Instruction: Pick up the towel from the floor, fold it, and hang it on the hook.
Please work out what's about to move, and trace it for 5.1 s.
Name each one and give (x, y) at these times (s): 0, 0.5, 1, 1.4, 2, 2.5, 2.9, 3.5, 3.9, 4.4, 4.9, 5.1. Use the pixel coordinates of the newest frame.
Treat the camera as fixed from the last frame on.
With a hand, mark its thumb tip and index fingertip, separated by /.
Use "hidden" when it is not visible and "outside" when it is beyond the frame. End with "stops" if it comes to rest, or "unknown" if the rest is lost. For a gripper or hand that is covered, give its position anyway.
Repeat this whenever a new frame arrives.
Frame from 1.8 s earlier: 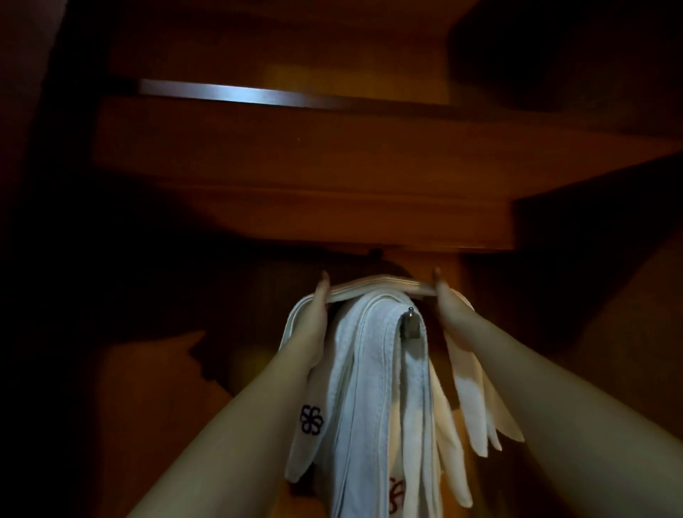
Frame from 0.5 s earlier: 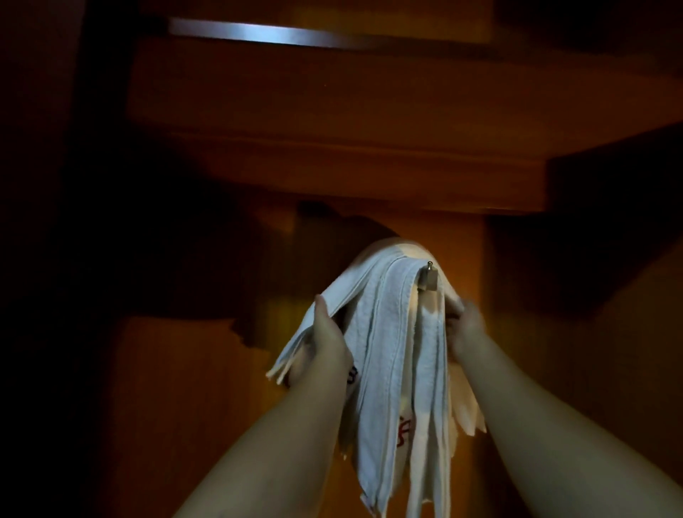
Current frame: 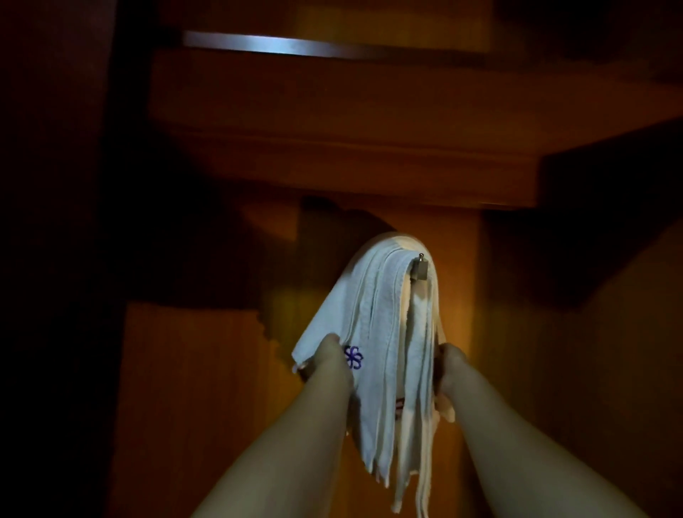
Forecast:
white hand towel: (379, 246) (360, 266) stops
left hand: (346, 334)/(344, 347) (316, 426)/(320, 432) outside outside unknown
right hand: (434, 349)/(419, 353) (452, 430)/(453, 438) outside unknown

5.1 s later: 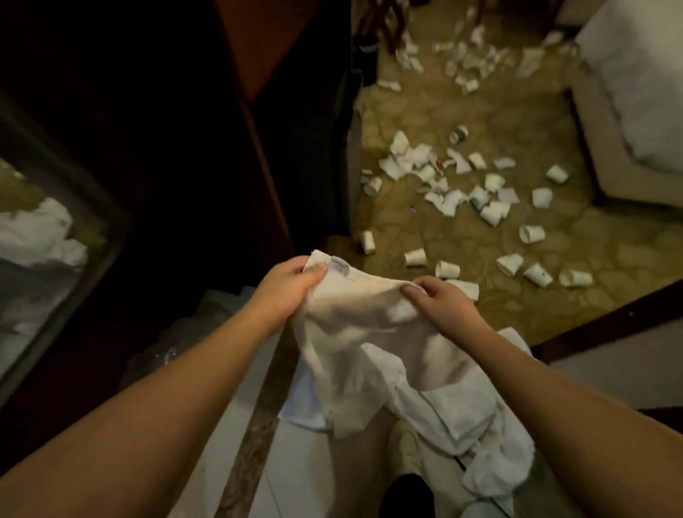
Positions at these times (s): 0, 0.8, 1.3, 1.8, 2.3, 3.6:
right hand: (403, 286)/(406, 299) outside unknown

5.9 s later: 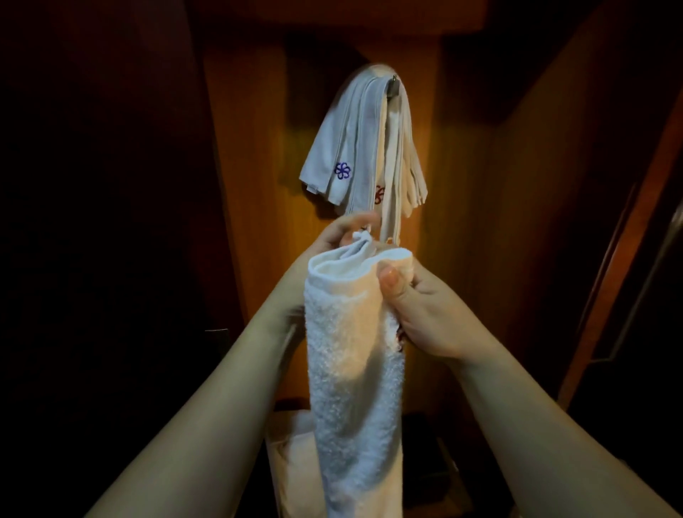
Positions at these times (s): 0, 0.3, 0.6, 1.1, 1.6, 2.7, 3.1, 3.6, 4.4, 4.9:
white towel with red flower: hidden (378, 376) (395, 388) (378, 470) (351, 448) (366, 399) (356, 393) (355, 384) (375, 371) (368, 359)

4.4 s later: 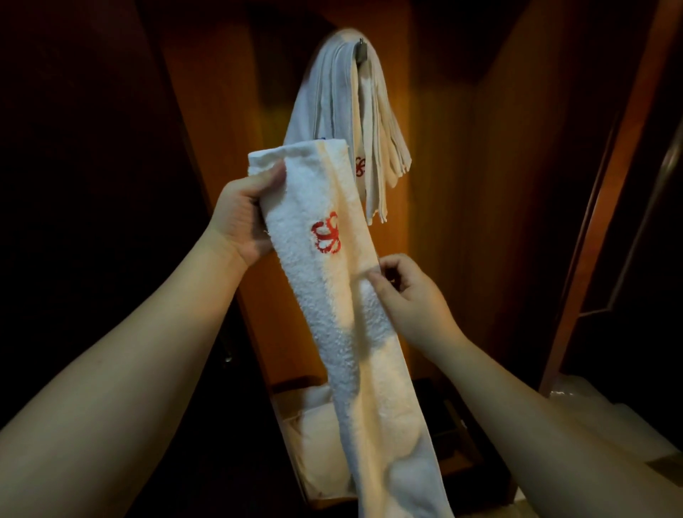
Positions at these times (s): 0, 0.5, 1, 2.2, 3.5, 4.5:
white towel with red flower: (357, 331) (353, 322) (350, 316) (346, 345) (375, 375) (381, 244)
left hand: (291, 168)/(305, 166) (318, 149)/(327, 151) (314, 140)/(315, 140) (310, 162)/(298, 168) (322, 218)/(329, 240) (349, 313)/(342, 286)
right hand: (363, 270)/(364, 268) (368, 307)/(359, 295) (377, 315)/(368, 334) (377, 350)/(356, 357) (380, 348)/(362, 356) (392, 212)/(387, 223)

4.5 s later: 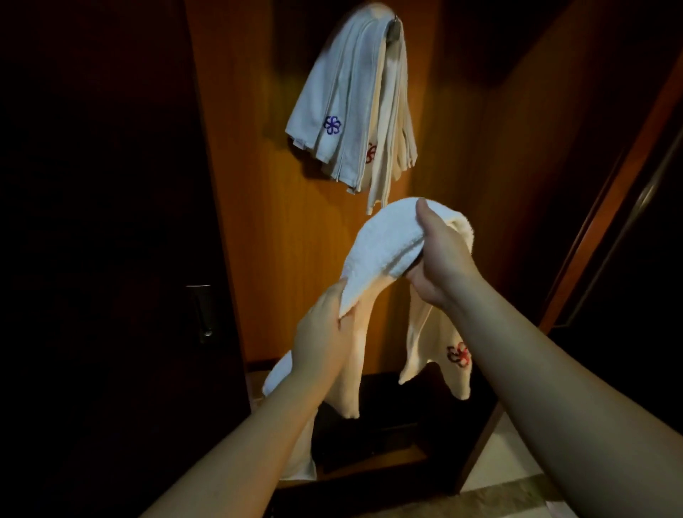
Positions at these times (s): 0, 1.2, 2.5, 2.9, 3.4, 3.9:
white towel with red flower: (393, 235) (388, 234) (394, 257) (409, 216) (388, 155) (385, 115)
left hand: (350, 300)/(345, 272) (220, 265)/(215, 248) (212, 302)/(224, 310) (296, 352)/(293, 327) (366, 238)/(396, 238) (332, 104)/(355, 109)
right hand: (412, 203)/(401, 214) (492, 191)/(462, 195) (492, 220)/(465, 222) (486, 178)/(447, 184) (414, 116)/(391, 141) (432, 72)/(419, 108)

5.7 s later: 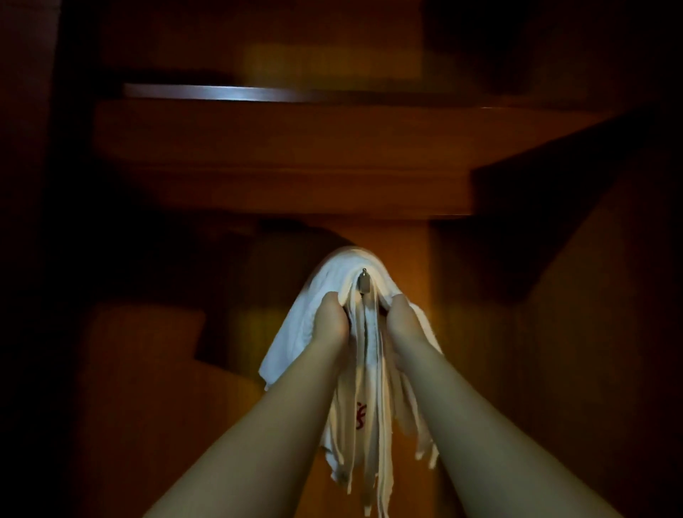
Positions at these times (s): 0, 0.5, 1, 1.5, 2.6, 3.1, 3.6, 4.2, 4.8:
white towel with red flower: (354, 276) (346, 293) (338, 319) (338, 319) hidden hidden hidden hidden hidden
left hand: (341, 296)/(352, 302) (324, 378)/(341, 383) (301, 491)/(311, 504) outside unknown
right hand: (389, 297)/(366, 310) (399, 358)/(381, 376) (397, 459)/(395, 474) outside unknown

